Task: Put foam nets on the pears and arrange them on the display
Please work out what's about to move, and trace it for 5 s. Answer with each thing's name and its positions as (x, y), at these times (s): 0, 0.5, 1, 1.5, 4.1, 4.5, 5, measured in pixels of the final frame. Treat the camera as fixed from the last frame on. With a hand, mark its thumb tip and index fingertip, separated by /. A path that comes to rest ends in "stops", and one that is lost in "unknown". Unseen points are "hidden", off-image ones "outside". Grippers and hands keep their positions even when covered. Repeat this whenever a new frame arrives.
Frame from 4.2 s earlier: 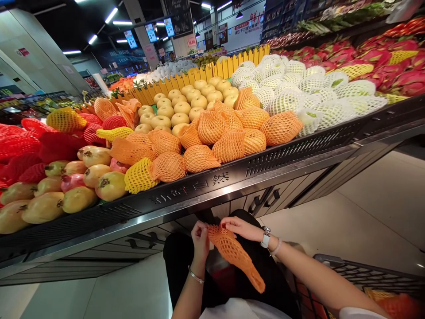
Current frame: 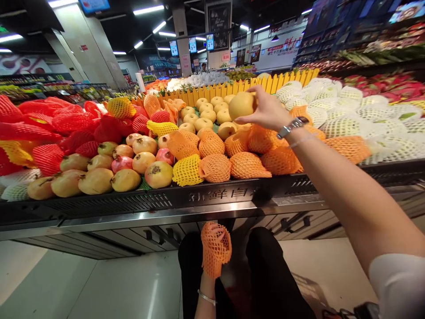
orange foam net: hidden (257, 251) (264, 248) (277, 242) hidden (197, 262) (200, 259)
yellow pear: (242, 106) (282, 226) (272, 242) (288, 232) hidden (198, 261) (201, 257)
right hand: (237, 124)/(247, 95) (291, 232)/(280, 214) (286, 234)/(266, 224) (298, 233)/(286, 212) unknown

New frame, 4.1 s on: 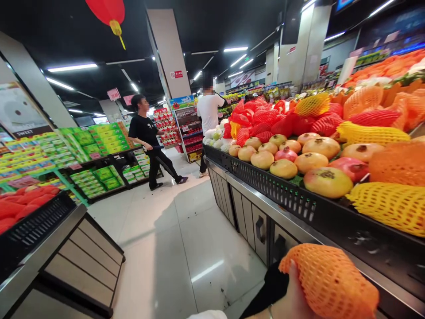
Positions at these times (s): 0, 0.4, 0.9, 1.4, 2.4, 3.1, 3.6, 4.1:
orange foam net: hidden (321, 276) (325, 279) (359, 304) outside outside outside outside
yellow pear: hidden (323, 277) (329, 280) (363, 306) outside outside outside outside

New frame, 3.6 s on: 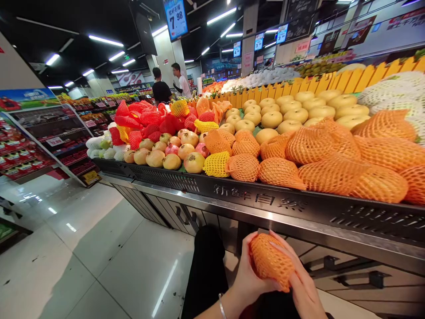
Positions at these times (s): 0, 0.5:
orange foam net: (271, 261) (283, 268)
yellow pear: (271, 259) (280, 267)
left hand: (284, 294)/(258, 235) (290, 306)/(265, 244)
right hand: (285, 267)/(270, 245) (312, 263)/(273, 237)

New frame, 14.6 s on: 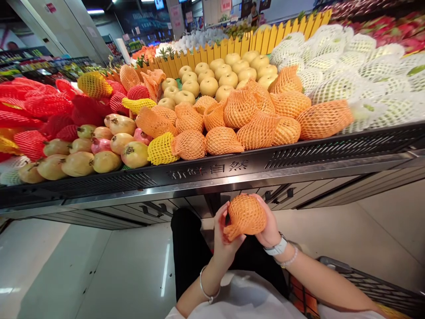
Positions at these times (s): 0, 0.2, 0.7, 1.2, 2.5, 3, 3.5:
orange foam net: (245, 216) (239, 221) (232, 222) (240, 212) (196, 39) (195, 88) (200, 82)
yellow pear: (248, 215) (241, 220) (233, 219) (241, 212) (198, 39) (195, 88) (200, 82)
left hand: (244, 234)/(227, 208) (228, 227)/(225, 204) (240, 245)/(221, 211) (232, 232)/(220, 201) (181, 213)/(175, 202) (176, 209)/(175, 201) (176, 206)/(178, 201)
right hand: (256, 198)/(250, 198) (249, 204)/(250, 206) (257, 204)/(237, 194) (251, 197)/(240, 197) (185, 60)/(195, 33) (186, 85)/(194, 75) (192, 45)/(210, 48)

